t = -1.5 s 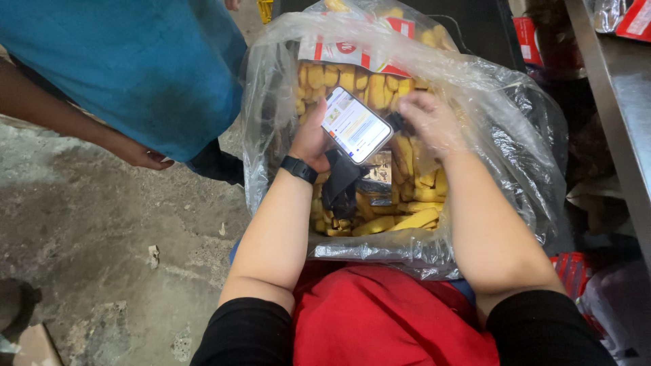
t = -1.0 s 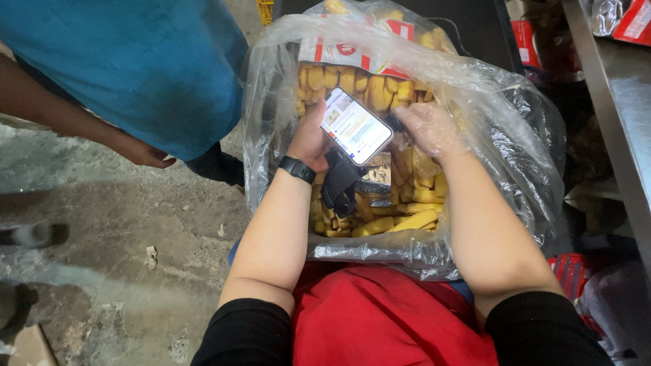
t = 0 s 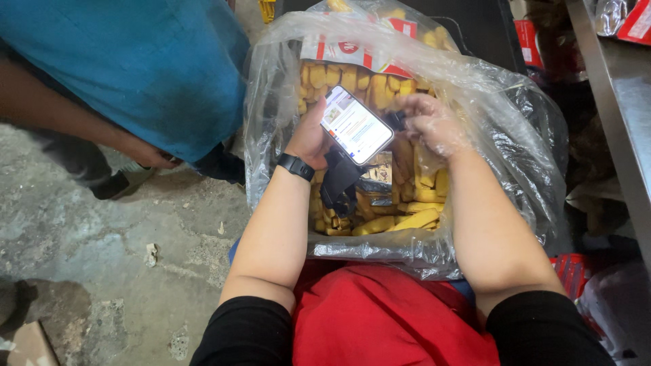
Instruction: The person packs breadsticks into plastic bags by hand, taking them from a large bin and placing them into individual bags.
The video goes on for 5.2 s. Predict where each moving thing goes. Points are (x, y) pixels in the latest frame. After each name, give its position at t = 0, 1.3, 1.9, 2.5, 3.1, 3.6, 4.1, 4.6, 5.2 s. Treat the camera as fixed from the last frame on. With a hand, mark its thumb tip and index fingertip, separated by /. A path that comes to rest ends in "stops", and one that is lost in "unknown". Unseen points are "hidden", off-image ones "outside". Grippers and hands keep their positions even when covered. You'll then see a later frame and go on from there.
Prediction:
smartphone: (356, 125) (346, 111) (350, 122) (349, 116) (348, 122) (328, 108) (339, 131) (316, 121) (326, 126)
black phone mount with straps: (350, 171) (356, 171) (365, 182) (356, 169) (364, 183) (368, 160) (365, 121) (348, 118) (355, 124)
left hand: (322, 96)/(351, 100) (308, 91)/(336, 90) (316, 96)/(343, 94) (312, 95)/(333, 90) (323, 97)/(341, 97) (292, 92)/(320, 79) (310, 94)/(346, 85) (284, 87)/(324, 83) (297, 89)/(330, 90)
right hand: (404, 121)/(392, 101) (400, 114)/(389, 105) (399, 116)/(389, 103) (402, 112)/(394, 101) (397, 122)/(389, 112) (418, 105)/(411, 96) (427, 94)/(429, 88) (395, 111)/(393, 119) (382, 129)/(378, 115)

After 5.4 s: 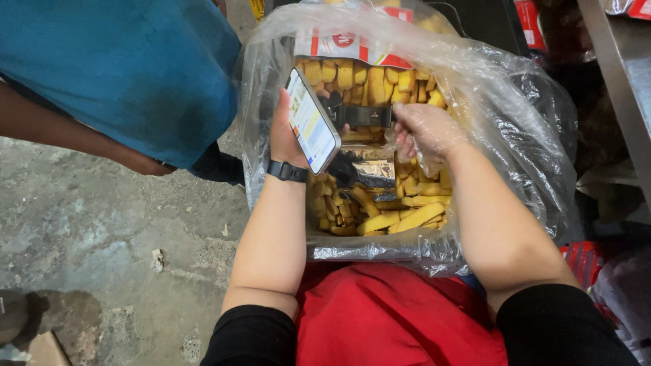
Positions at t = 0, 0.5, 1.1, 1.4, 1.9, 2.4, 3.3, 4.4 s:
smartphone: (311, 120) (313, 119) (313, 120) (315, 120) (323, 119) (305, 113) (361, 134) (361, 127)
black phone mount with straps: (344, 117) (344, 116) (345, 118) (347, 117) (352, 116) (353, 149) (339, 182) (341, 177)
left hand: (279, 89)/(317, 87) (278, 89)/(312, 84) (278, 85)/(317, 82) (280, 87)/(314, 84) (286, 90)/(322, 85) (276, 87)/(293, 94) (345, 113)/(356, 122) (343, 114)/(365, 119)
right hand: (397, 106)/(396, 126) (396, 125)/(393, 104) (385, 124)/(386, 124) (393, 114)/(386, 120) (390, 107)/(380, 108) (393, 123)/(396, 114) (384, 133)/(378, 132) (381, 121)/(379, 113)

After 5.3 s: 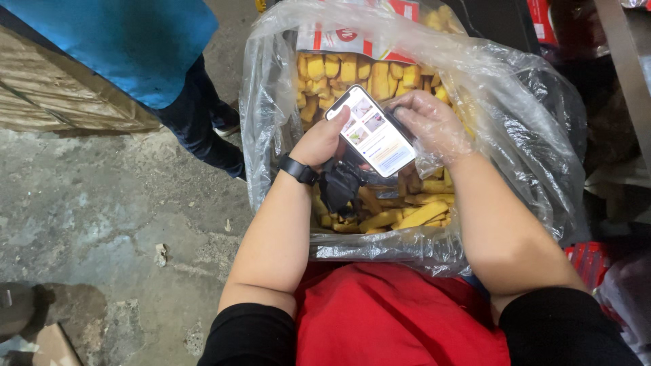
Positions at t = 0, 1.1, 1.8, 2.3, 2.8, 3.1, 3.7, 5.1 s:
smartphone: (370, 131) (373, 136) (371, 139) (370, 140) (368, 137) (369, 139) (367, 143) (361, 143)
black phone mount with straps: (346, 173) (342, 178) (341, 178) (341, 179) (338, 178) (337, 178) stops
left hand: (344, 108)/(365, 113) (351, 110)/(371, 120) (350, 111)/(369, 122) (352, 112)/(371, 126) (345, 108)/(367, 122) (348, 109)/(368, 123) (348, 113)/(367, 122) (347, 115)/(353, 133)
right hand: (398, 114)/(390, 108) (397, 115)/(404, 125) (397, 122)/(398, 122) (394, 121)/(397, 122) (395, 121)/(395, 123) (394, 114)/(394, 121) (390, 117)/(390, 123) (384, 125)/(383, 129)

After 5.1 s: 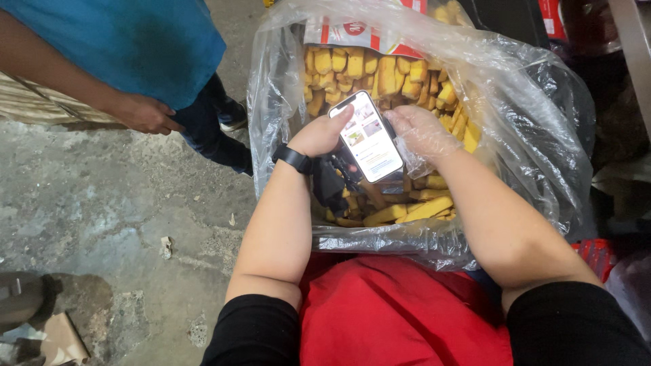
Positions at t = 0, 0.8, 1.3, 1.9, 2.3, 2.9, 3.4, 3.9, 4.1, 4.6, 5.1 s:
smartphone: (365, 136) (360, 124) (362, 116) stops
black phone mount with straps: (337, 171) (339, 167) (342, 158) (347, 157) (340, 156) stops
left hand: (352, 107)/(358, 126) (348, 100)/(359, 108) (322, 79)/(359, 88) (318, 79)/(353, 81) (314, 72)/(352, 83) (312, 76)/(349, 81) (312, 76)/(350, 78) (311, 75)/(353, 82) (310, 75)/(355, 83) (311, 74)/(350, 80) (311, 71)/(333, 110)
right hand: (389, 117)/(388, 122) (382, 131)/(383, 118) (383, 114)/(391, 112) (388, 129)/(383, 123) (388, 136)/(381, 124) (392, 131)/(383, 124) (389, 137)/(383, 125) (391, 124)/(387, 110) (385, 143)/(382, 112) (390, 129)/(391, 102) (393, 138)/(390, 88)

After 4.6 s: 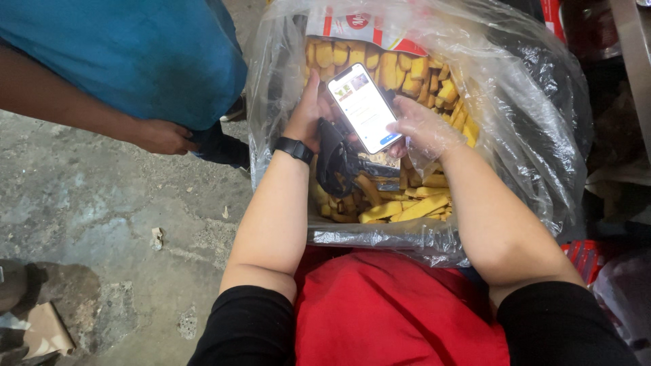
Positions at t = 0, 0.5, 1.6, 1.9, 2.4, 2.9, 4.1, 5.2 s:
smartphone: (364, 108) (363, 110) (379, 111) (391, 104) (376, 104) (374, 100) (375, 99) (380, 113)
black phone mount with straps: (341, 155) (339, 154) (342, 136) (351, 103) (342, 103) stops
left hand: (312, 70)/(350, 78) (312, 67)/(332, 107) (328, 85)/(342, 86) (369, 119)/(350, 89) (351, 101)/(340, 91) (350, 102)/(338, 87) (350, 104)/(339, 90) (349, 102)/(345, 86)
right hand: (389, 128)/(390, 102) (391, 137)/(389, 88) (397, 103)/(396, 112) (406, 96)/(407, 104) (391, 140)/(405, 82) (396, 134)/(414, 77) (378, 133)/(413, 69) (392, 117)/(401, 121)

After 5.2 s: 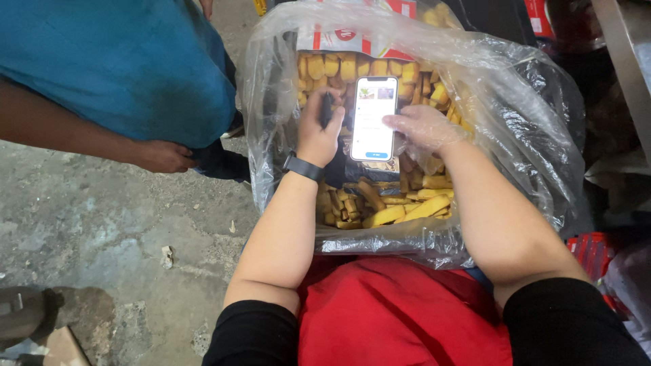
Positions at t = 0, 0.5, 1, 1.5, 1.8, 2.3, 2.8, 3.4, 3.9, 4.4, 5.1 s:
smartphone: (374, 118) (398, 90) (388, 100) (389, 99) (391, 101) (421, 71) (426, 25) outside (567, 24) (510, 59) (414, 162)
black phone mount with straps: (332, 111) (352, 89) (338, 104) (343, 101) (347, 100) (373, 74) (341, 47) (398, 41) (490, 30) (446, 52) (347, 93)
left hand: (342, 110)/(337, 95) (368, 121)/(355, 121) (383, 138)/(375, 121) (375, 131)/(376, 117) (369, 121)/(379, 118) (385, 151)/(373, 146) (340, 199)/(329, 178) (288, 238)/(266, 224) (293, 299)/(311, 285) (285, 226)/(306, 201) (323, 109)/(324, 75)
right hand: (386, 121)/(396, 125) (411, 94)/(414, 95) (401, 103)/(405, 106) (401, 104)/(408, 109) (405, 101)/(406, 114) (436, 70)/(434, 85) (461, 14)/(446, 19) outside (536, 1)/(527, 102) (524, 147)/(497, 158) (443, 177)/(425, 193)

